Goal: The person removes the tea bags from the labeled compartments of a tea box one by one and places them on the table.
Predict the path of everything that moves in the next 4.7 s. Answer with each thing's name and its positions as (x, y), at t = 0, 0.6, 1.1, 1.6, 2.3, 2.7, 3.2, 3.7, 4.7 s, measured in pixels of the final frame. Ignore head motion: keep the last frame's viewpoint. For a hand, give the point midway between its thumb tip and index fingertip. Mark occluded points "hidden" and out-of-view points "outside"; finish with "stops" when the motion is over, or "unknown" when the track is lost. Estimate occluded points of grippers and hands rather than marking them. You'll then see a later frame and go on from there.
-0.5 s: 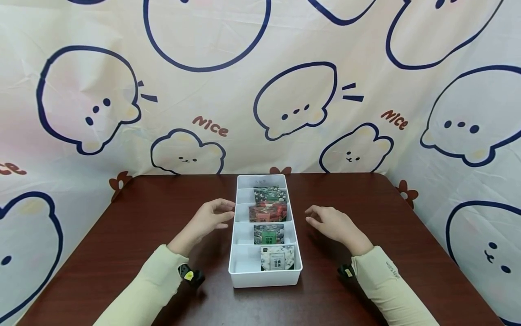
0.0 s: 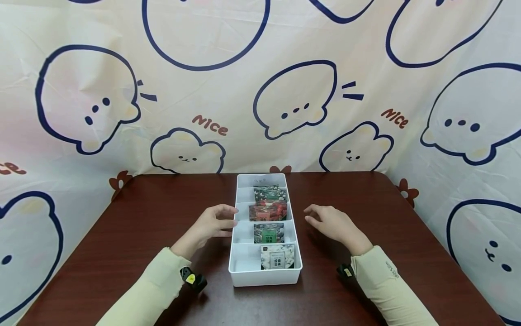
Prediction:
white tea bag packet: (278, 257) (278, 257) (278, 257) (278, 257) (278, 258) (273, 252) (284, 221) (312, 174) (302, 201)
right hand: (300, 216) (286, 212) (271, 232) (269, 245) (270, 248) (269, 244) (279, 205) (307, 162) (296, 192)

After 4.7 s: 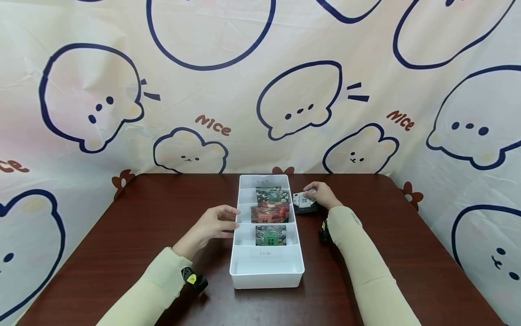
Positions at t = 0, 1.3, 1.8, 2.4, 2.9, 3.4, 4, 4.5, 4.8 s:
green tea bag packet: (271, 235) (271, 235) (271, 235) (271, 235) (271, 235) (271, 235) (273, 237) (270, 233) (274, 224)
right hand: (299, 193) (298, 192) (296, 173) (280, 191) (270, 210) (265, 223) (268, 229) (266, 222) (267, 209)

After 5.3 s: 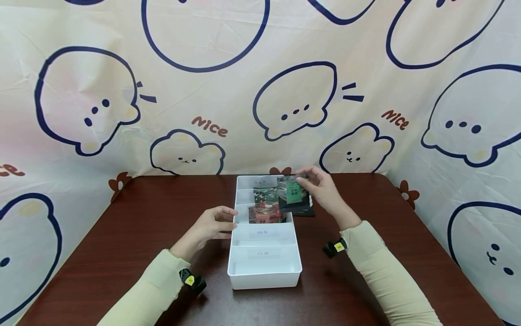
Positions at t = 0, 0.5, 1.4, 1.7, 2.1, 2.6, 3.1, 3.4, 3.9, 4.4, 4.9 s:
green tea bag packet: (293, 194) (320, 183) (328, 198) (328, 201) stops
right hand: (291, 177) (318, 169) (323, 185) (323, 189) (323, 193) (322, 196) (322, 196) (322, 195) (317, 174) (286, 174) (272, 193)

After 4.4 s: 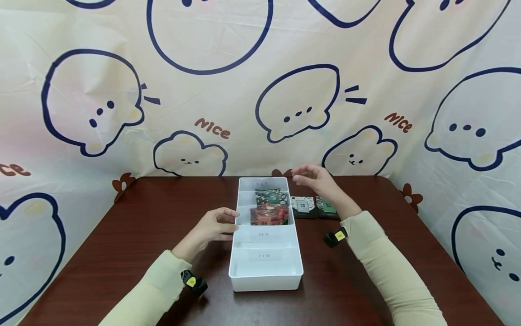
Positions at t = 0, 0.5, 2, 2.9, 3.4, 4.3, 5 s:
red tea bag packet: (265, 217) (265, 217) (266, 217) (264, 215) (269, 210) (323, 182) (354, 198)
right hand: (288, 176) (274, 195) (266, 209) (267, 205) (270, 194) (326, 166) (356, 182)

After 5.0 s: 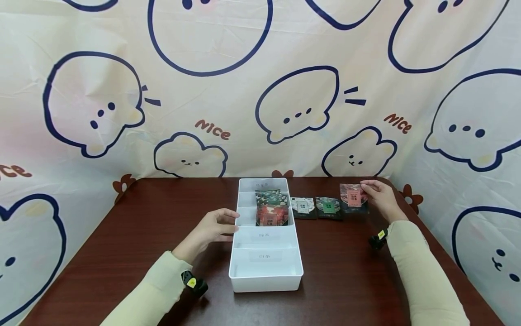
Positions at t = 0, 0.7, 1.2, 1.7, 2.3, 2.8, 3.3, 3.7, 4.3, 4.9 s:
red tea bag packet: (354, 199) (356, 206) (357, 208) stops
right hand: (356, 183) (356, 192) (353, 196) (352, 200) (351, 201) (351, 201) (350, 191) (324, 169) (281, 183) (269, 197)

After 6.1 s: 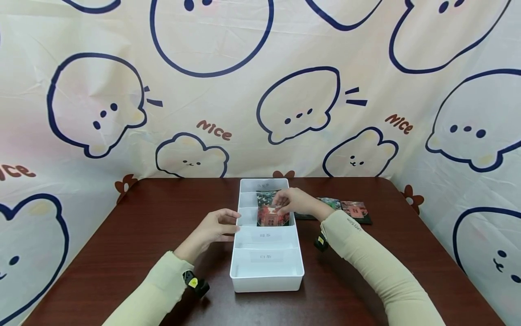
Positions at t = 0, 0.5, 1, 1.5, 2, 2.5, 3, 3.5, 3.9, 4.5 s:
red tea bag packet: (274, 216) (273, 215) (273, 214) (273, 212) (273, 209) (284, 188) (312, 190) (321, 210) (317, 221) (311, 230)
right hand: (270, 210) (270, 208) (270, 204) (270, 202) (272, 196) (285, 172) (313, 174) (321, 193) (313, 205) (304, 217)

